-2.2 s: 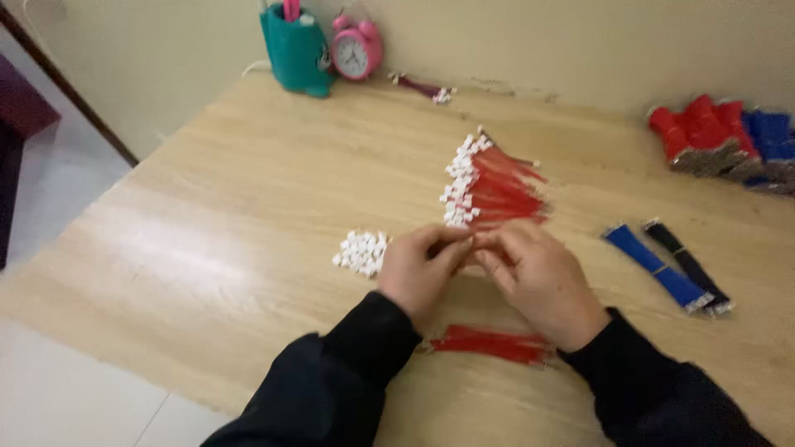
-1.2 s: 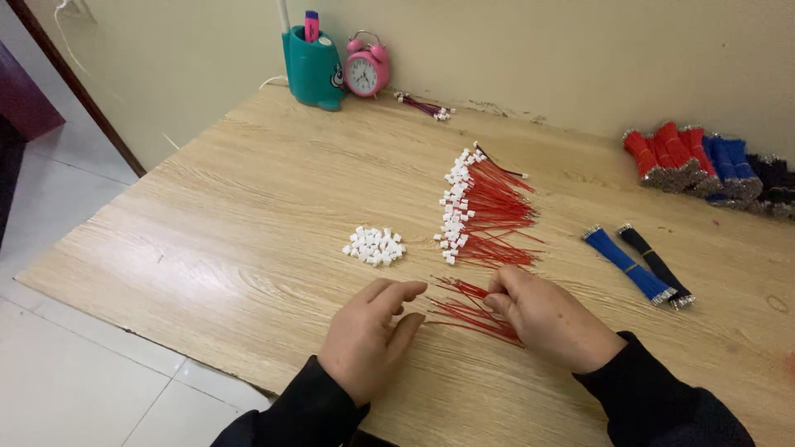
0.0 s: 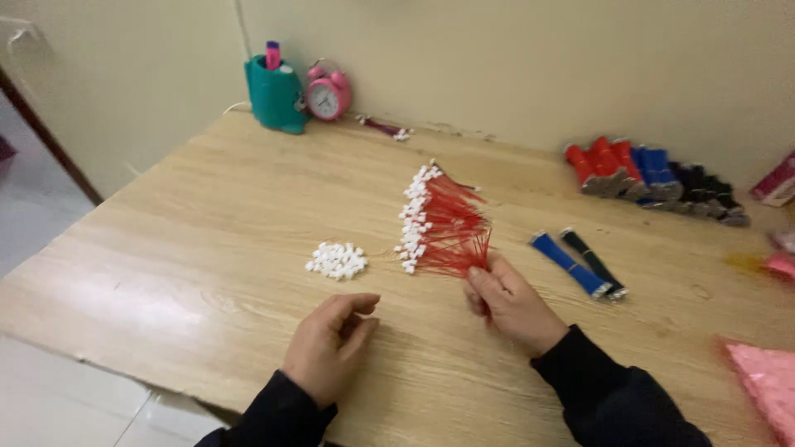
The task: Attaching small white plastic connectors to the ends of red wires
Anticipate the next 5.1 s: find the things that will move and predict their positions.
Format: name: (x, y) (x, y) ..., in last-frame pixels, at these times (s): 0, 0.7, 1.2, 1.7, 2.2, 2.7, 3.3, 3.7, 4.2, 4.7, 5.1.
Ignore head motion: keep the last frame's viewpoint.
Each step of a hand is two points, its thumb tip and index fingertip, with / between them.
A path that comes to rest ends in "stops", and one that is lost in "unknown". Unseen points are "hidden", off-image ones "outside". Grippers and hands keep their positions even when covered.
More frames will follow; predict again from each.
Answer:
bundle of loose red wires: (479, 267) (480, 282) (485, 252) (445, 254) (457, 245) (447, 230) (451, 237) (460, 228) (455, 231) stops
left hand: (370, 321)/(377, 302) (443, 347)/(437, 291) (447, 269)/(447, 259) (415, 209)/(426, 178) (344, 236)/(348, 227) (372, 252)/(366, 253) (389, 250)/(387, 245) (414, 247)/(415, 239) (411, 249)/(414, 243) (405, 247)/(414, 239) (409, 254)/(405, 239)
right hand: (470, 270)/(465, 272) (473, 282)/(462, 269) (482, 249)/(467, 244) (438, 258)/(424, 266) (447, 254)/(430, 260) (431, 239)/(416, 232) (431, 247)/(434, 255) (438, 238)/(435, 243) (435, 239)/(421, 233) (434, 241)/(419, 234) (430, 245)/(437, 258)

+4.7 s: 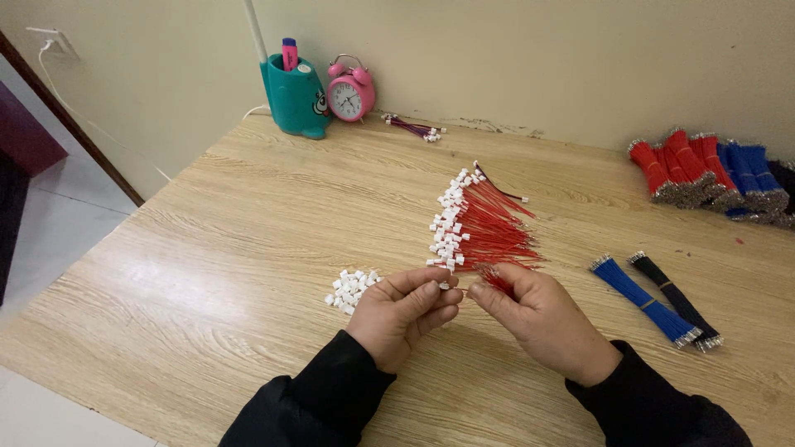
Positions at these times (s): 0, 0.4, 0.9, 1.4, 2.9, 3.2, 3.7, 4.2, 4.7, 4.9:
bundle of loose red wires: (498, 282) (495, 287) (495, 288) (485, 293) (490, 295) (495, 291) (502, 290) (499, 292) (494, 292) (490, 295)
small white plastic connector: (443, 286) (446, 289) (449, 294) (452, 295) (435, 281) (434, 280) (447, 293) (452, 301) stops
left hand: (436, 288)/(446, 276) (440, 296)/(436, 278) (444, 302)/(440, 282) (449, 302)/(446, 292) (453, 303)/(456, 302) (448, 302)/(454, 296) (443, 297)/(445, 285) (444, 302)/(455, 290) stops
right hand: (471, 289)/(453, 277) (466, 294)/(475, 308) (468, 296)/(495, 313) (467, 299)/(486, 314) (467, 304)/(458, 305) (467, 301)/(474, 306) (474, 297)/(475, 303) (469, 298)/(476, 310) (471, 300)/(494, 314) (472, 304)/(491, 317)

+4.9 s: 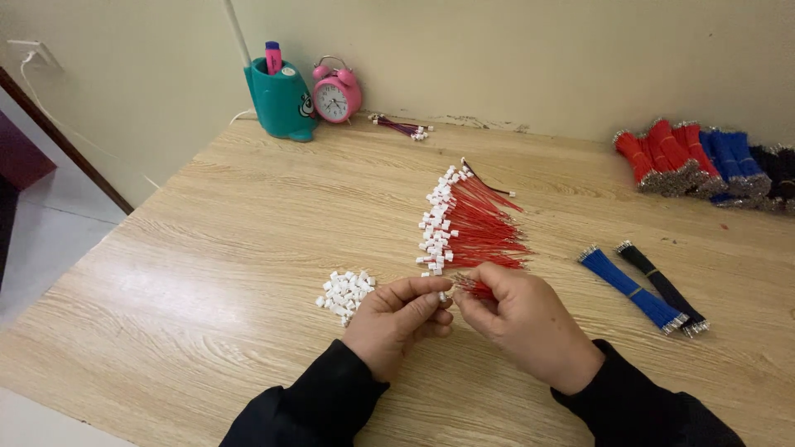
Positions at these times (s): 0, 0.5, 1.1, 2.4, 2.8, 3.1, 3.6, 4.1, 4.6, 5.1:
bundle of loose red wires: (477, 289) (492, 263) (499, 247) (482, 285) (480, 288) (483, 282) (477, 288) (487, 282) stops
small white plastic connector: (443, 296) (445, 282) (423, 277) hidden hidden hidden hidden hidden hidden hidden
small white plastic connector: hidden hidden hidden hidden (449, 303) (449, 302) (444, 288) (438, 279) stops
left hand: (436, 297)/(447, 286) (442, 283)/(450, 272) (356, 270)/(361, 253) (426, 290)/(430, 290) (446, 293)/(447, 296) (447, 289)/(449, 295) (438, 282)/(452, 280) (432, 280)/(439, 264) (430, 281)/(438, 273) (434, 286)/(438, 274)
right hand: (459, 299)/(479, 311) (483, 264)/(475, 267) (492, 249)/(500, 265) (458, 292)/(458, 299) (455, 294)/(455, 297) (457, 288)/(443, 279) (449, 295)/(445, 290) (460, 285)/(461, 289) (462, 290)/(461, 286) (466, 294)/(474, 299)

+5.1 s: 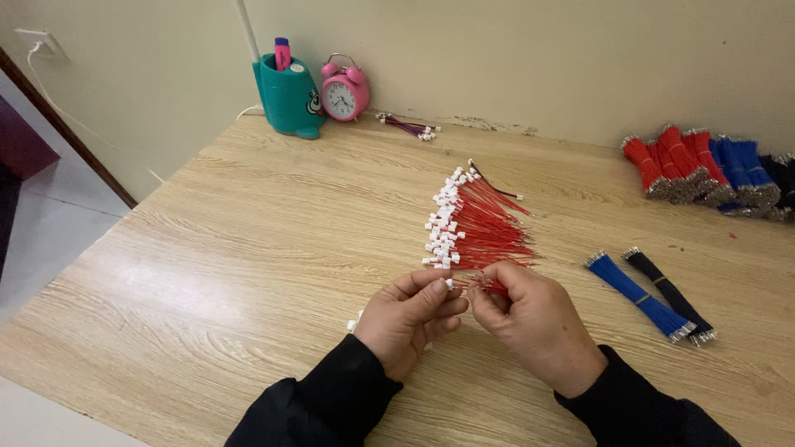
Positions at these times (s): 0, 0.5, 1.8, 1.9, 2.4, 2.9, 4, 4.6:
left hand: (443, 287)/(447, 275) (449, 281)/(452, 274) (457, 291)/(457, 289) (454, 284)/(455, 294) (448, 288)/(454, 281) (453, 285)/(453, 287) (444, 290)/(448, 271) (444, 288)/(443, 270)
right hand: (475, 296)/(484, 301) (471, 289)/(469, 286) (471, 288)/(480, 301) (470, 291)/(480, 303) (476, 281)/(468, 283) (472, 284)/(465, 287) (472, 290)/(470, 290) (473, 301)/(468, 294)

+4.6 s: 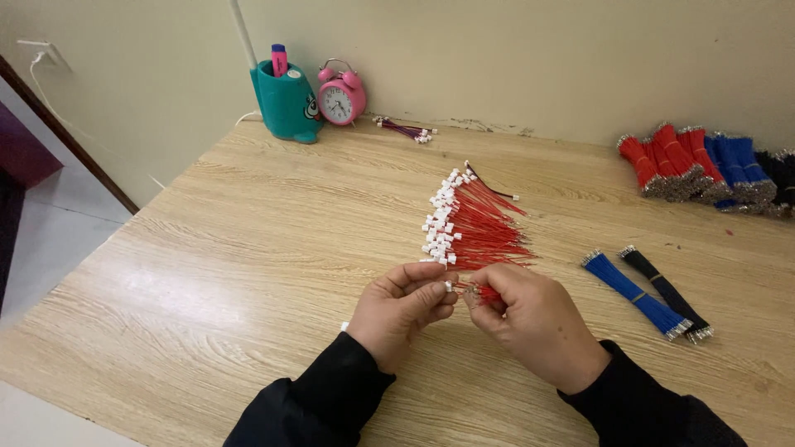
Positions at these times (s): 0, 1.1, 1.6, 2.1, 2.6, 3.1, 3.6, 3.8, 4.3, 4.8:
bundle of loose red wires: (488, 294) (487, 294) (488, 295) (488, 292) (481, 293) (549, 236) (482, 282) (480, 287) (496, 286) (495, 287)
small white plastic connector: (448, 287) (450, 289) (449, 286) (448, 285) (454, 287) (439, 273) (428, 288) hidden hidden hidden
small white plastic connector: hidden hidden hidden hidden hidden (406, 341) (419, 320) (424, 312) (438, 288) (443, 294)
left hand: (440, 289)/(439, 272) (444, 290)/(444, 273) (442, 288)/(440, 272) (445, 292)/(446, 276) (454, 292)/(456, 284) (436, 279)/(437, 270) (414, 347)/(411, 339) (432, 321)/(424, 315) (435, 289)/(432, 280) (436, 299)/(443, 280)
right hand: (468, 302)/(463, 295) (474, 303)/(474, 301) (467, 296)/(466, 298) (462, 295)/(477, 309) (465, 297)/(468, 302) (548, 237)/(541, 241) (464, 292)/(481, 312) (458, 299)/(468, 316) (464, 299)/(465, 304) (467, 295)/(467, 304)

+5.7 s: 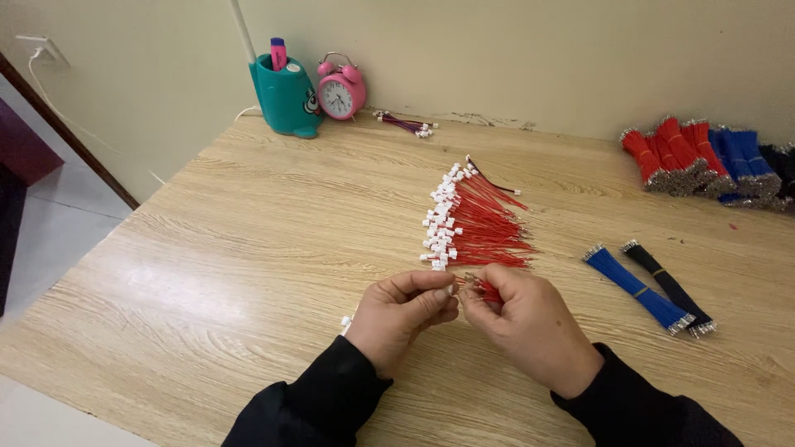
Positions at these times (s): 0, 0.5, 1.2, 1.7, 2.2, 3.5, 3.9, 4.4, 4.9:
bundle of loose red wires: (484, 289) (532, 244) (500, 270) (496, 278) (490, 284) (486, 287) (485, 290) (482, 293) (545, 238)
small white plastic connector: (450, 289) (441, 272) (434, 281) hidden hidden hidden hidden hidden hidden
small white plastic connector: hidden hidden hidden (418, 322) hidden (447, 284) (452, 288) (457, 288) (439, 268)
left hand: (443, 294)/(447, 281) (439, 274)/(443, 261) (416, 337)/(414, 325) (425, 333)/(422, 317) (426, 301)/(430, 292) (438, 277)/(442, 276) (444, 282)/(448, 280) (449, 287)/(451, 283) (433, 271)/(434, 267)
right hand: (465, 295)/(469, 301) (523, 243)/(517, 250) (481, 272)/(508, 291) (474, 281)/(485, 291) (466, 286)/(477, 306) (464, 291)/(482, 310) (467, 293)/(489, 313) (462, 294)/(472, 311) (532, 238)/(544, 257)

